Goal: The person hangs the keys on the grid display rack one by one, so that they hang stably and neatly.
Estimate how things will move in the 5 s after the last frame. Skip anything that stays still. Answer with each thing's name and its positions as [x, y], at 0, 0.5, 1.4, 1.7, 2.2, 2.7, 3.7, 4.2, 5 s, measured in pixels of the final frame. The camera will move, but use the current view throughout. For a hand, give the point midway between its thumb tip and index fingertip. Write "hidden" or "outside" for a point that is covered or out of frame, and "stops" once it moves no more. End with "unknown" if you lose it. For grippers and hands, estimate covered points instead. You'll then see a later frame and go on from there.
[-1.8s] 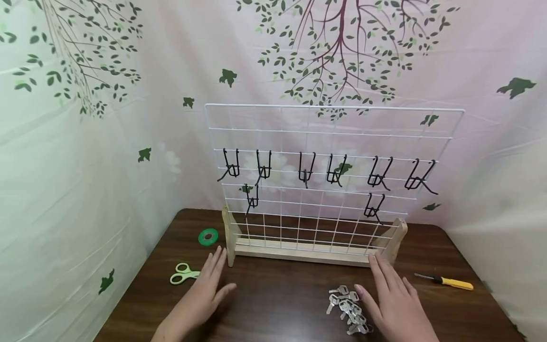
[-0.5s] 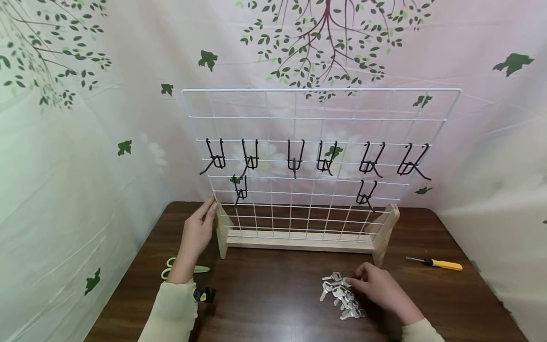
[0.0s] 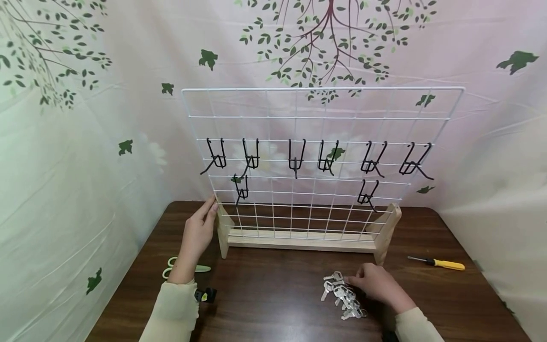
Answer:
silver key on ring: hidden hidden [327, 277] [325, 279] [327, 280] [331, 280] [319, 269] [296, 256] [220, 215]
silver key on ring: [334, 276] [325, 272] [320, 266] stops
right hand: [359, 287] [347, 282] [339, 278] [339, 280] [339, 280] [337, 281] [320, 264] [295, 250] [215, 213]

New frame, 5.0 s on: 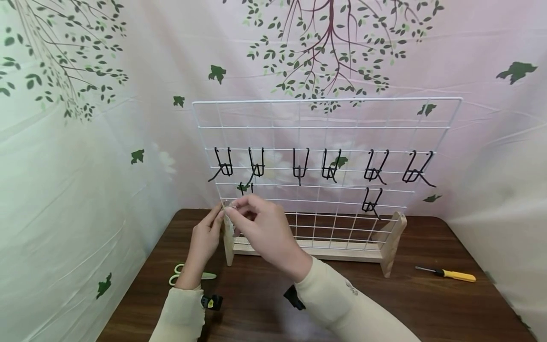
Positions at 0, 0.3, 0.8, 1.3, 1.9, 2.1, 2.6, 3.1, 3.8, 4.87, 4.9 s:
silver key on ring: [229, 219] [221, 197] [222, 188] [225, 179] [227, 175] stops
silver key on ring: [325, 272] [325, 272] [325, 272] [325, 272] [325, 272] [325, 272] [325, 272] [325, 272] [323, 269] [324, 259] [325, 259]
right hand: [228, 212] [214, 196] [218, 185] [227, 177] [269, 199] [299, 207] [339, 232] [337, 260] [331, 273] [333, 269] [333, 269]

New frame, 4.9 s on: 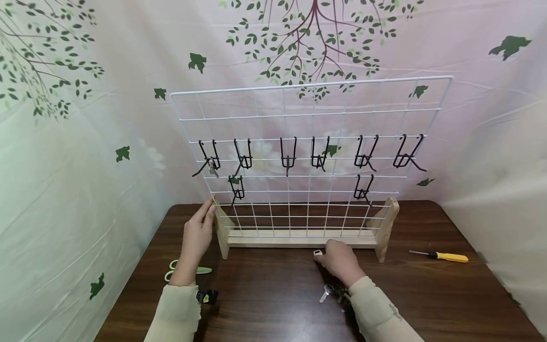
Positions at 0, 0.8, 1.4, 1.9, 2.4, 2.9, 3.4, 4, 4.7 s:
silver key on ring: [318, 255] [313, 261] [312, 264] [305, 265] [306, 263] [302, 261] [288, 247] [261, 232] [237, 227]
right hand: [327, 264] [323, 267] [319, 265] [321, 266] [318, 260] [307, 257] [293, 245] [266, 225] [236, 215]

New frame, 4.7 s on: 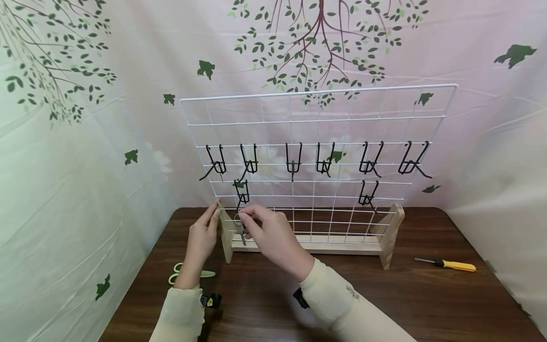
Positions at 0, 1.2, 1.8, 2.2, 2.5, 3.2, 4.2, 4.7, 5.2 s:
silver key on ring: [241, 231] [242, 212] stops
silver key on ring: hidden hidden hidden hidden hidden [344, 291] [346, 278] [345, 278] [342, 280]
right hand: [241, 218] [248, 206] [300, 218] [335, 235] [349, 258] [352, 294] [352, 286] stops

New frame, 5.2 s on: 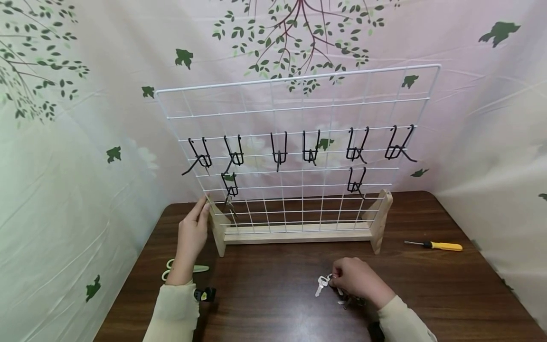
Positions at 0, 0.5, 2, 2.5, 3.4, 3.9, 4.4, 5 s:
silver key on ring: [331, 278] [331, 275] [300, 247] [270, 225] [225, 179] [230, 177] [234, 173] [236, 169]
right hand: [339, 288] [338, 283] [303, 247] [272, 225] [228, 179] [230, 176] [232, 171] [235, 169]

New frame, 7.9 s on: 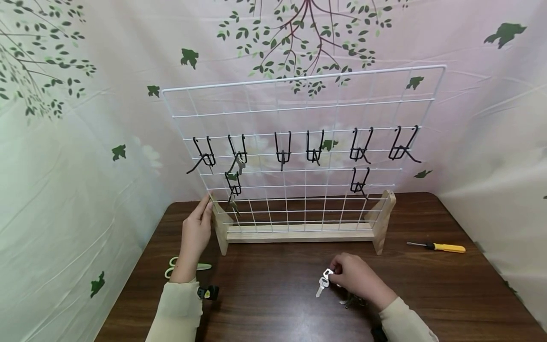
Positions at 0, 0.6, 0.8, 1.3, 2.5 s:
silver key on ring: [329, 276] [327, 277] [327, 277] [327, 282] [310, 259]
right hand: [337, 280] [334, 277] [334, 278] [332, 277] [317, 250]

